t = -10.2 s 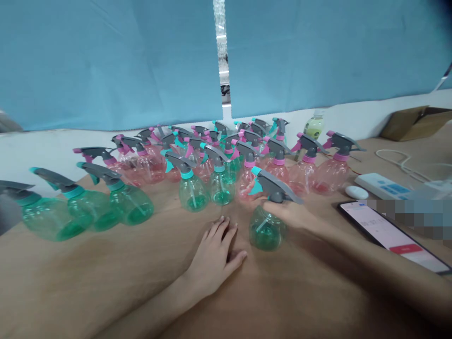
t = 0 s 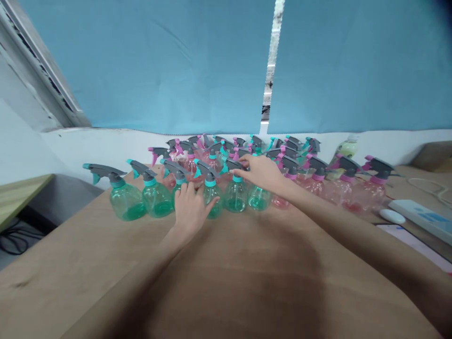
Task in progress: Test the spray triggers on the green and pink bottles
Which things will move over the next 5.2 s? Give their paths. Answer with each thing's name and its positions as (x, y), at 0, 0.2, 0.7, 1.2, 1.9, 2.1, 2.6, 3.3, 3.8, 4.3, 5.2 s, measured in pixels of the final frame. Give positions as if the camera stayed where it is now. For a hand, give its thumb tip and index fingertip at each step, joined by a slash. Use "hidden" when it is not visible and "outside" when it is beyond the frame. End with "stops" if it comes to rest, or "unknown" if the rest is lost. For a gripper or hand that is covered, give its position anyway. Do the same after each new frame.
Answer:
green spray bottle: (236, 190) (236, 190) (239, 195) (264, 220) (318, 241) (322, 240) (312, 224) stops
left hand: (217, 197)/(206, 184) (217, 196)/(206, 181) (219, 209)/(210, 195) (273, 249)/(255, 215) (335, 273)/(318, 229) (330, 272)/(310, 224) (282, 244)/(275, 221) (283, 245)/(276, 226) stops
right hand: (233, 170)/(240, 162) (233, 172)/(239, 170) (238, 174)/(244, 177) (279, 201)/(280, 203) unknown

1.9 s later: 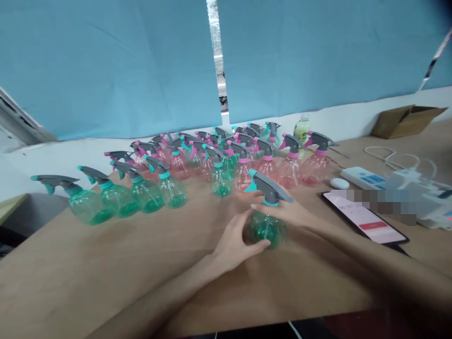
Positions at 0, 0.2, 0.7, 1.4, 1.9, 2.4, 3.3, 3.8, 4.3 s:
green spray bottle: (268, 218) (269, 216) (260, 203) stops
left hand: (267, 243)/(256, 208) (265, 243)/(251, 205) (235, 226)/(231, 207) (236, 227)/(232, 211) stops

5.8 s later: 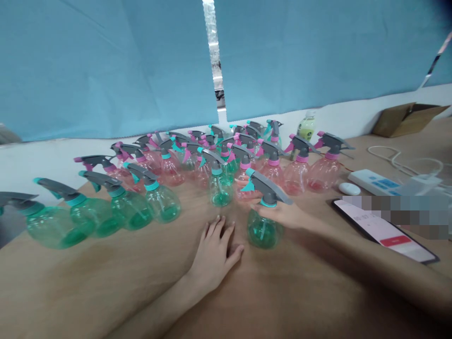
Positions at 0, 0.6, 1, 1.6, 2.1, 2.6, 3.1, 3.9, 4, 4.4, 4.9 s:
right hand: (257, 209)/(245, 182) (255, 209)/(245, 183) (259, 210)/(243, 188) (260, 209)/(245, 193) (257, 211)/(242, 182) unknown

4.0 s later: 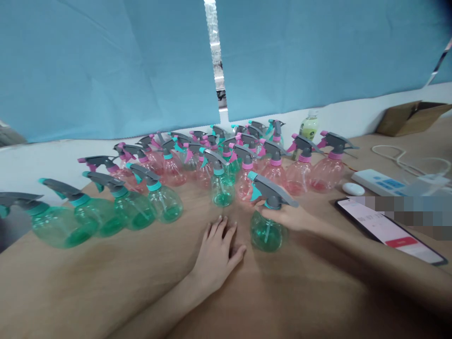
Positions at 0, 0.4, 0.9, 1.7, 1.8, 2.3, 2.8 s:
green spray bottle: (268, 221) (267, 221) (267, 220) (267, 220) (267, 220) (267, 222) (255, 235)
left hand: (242, 247)/(237, 226) (242, 247)/(238, 226) (242, 247)/(237, 226) (242, 247)/(238, 226) (242, 247)/(238, 226) (242, 247)/(237, 228) (257, 265)/(244, 226)
right hand: (262, 211)/(251, 201) (257, 210)/(245, 182) (257, 211)/(245, 180) (258, 210)/(243, 185) (258, 212)/(243, 186) (261, 211)/(250, 200) (240, 223)/(230, 194)

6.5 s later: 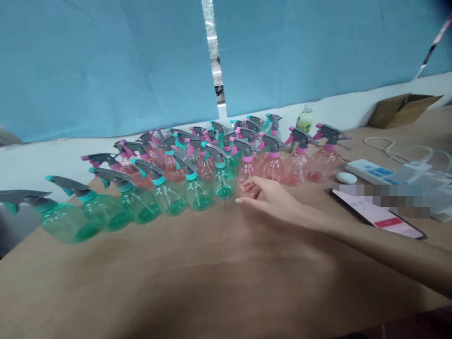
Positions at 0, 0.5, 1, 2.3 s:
green spray bottle: (222, 177) (222, 177) (222, 177) (280, 211)
right hand: (240, 202)/(243, 192) (229, 183)/(233, 167) (216, 182)/(225, 161) (277, 214)/(263, 179)

